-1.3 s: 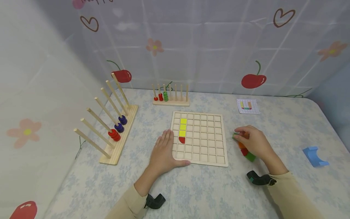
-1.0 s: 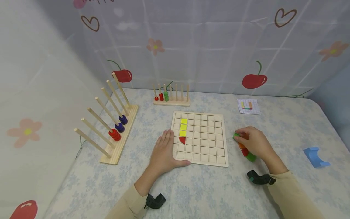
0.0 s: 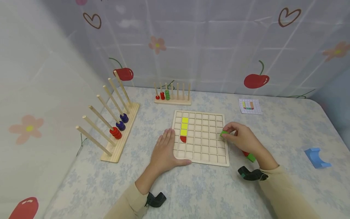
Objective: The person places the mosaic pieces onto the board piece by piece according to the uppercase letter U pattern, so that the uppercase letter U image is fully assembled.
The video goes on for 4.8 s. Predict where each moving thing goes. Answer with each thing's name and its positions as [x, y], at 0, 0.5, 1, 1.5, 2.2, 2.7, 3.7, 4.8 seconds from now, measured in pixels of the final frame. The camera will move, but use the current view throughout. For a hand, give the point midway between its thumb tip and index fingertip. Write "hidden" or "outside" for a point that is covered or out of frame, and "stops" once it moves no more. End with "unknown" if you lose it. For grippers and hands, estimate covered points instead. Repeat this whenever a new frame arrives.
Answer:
green square tile: [224, 133] [202, 135] [192, 137] [190, 137] stops
right hand: [224, 134] [202, 135] [191, 138] [190, 138] [190, 140] [193, 141] [251, 150] [252, 158]

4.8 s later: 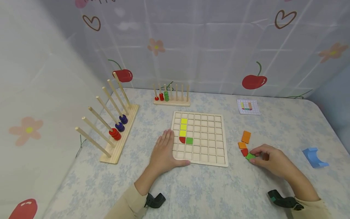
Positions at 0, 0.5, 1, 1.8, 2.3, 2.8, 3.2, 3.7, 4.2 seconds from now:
green square tile: [250, 157] [248, 153] [224, 146] [198, 142] stops
right hand: [250, 158] [248, 153] [225, 146] [200, 141] [198, 141] [198, 142] [200, 142] [226, 146] [248, 152]

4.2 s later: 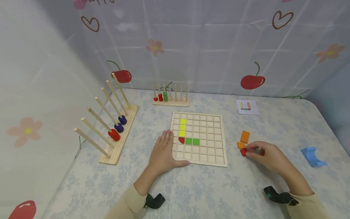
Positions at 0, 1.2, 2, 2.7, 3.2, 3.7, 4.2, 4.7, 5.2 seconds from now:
red quarter-circle tile: [243, 152] [242, 150] [212, 141] [204, 140] stops
right hand: [247, 152] [243, 151] [211, 143] [203, 142] [203, 142] [202, 143] [203, 142] [228, 139] [242, 143]

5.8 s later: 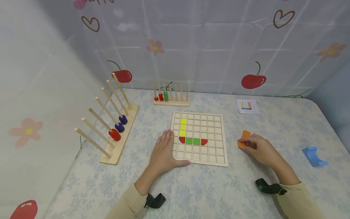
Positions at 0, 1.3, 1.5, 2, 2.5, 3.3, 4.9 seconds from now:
orange square tile: [241, 144] [207, 134] [205, 133] stops
right hand: [241, 145] [207, 134] [205, 134] [203, 134] [204, 134] [214, 132] [249, 134]

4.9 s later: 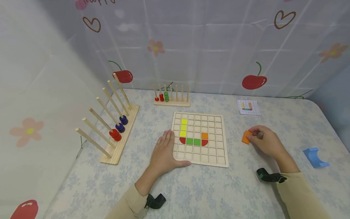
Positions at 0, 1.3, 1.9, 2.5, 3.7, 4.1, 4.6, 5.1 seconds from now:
orange square tile: [248, 134] [207, 128] stops
orange square tile: [246, 141] [246, 141] [246, 141] [246, 141] [246, 141] [245, 140] [245, 139] [237, 133]
right hand: [249, 135] [207, 128] [206, 128] [205, 129] [242, 133] [248, 138] [247, 140] [238, 134]

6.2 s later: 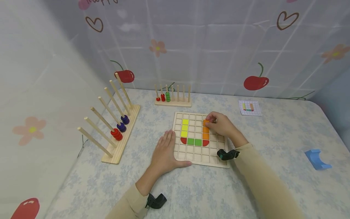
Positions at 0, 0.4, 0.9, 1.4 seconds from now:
right hand: [207, 122] [207, 123] [207, 126] [213, 129]

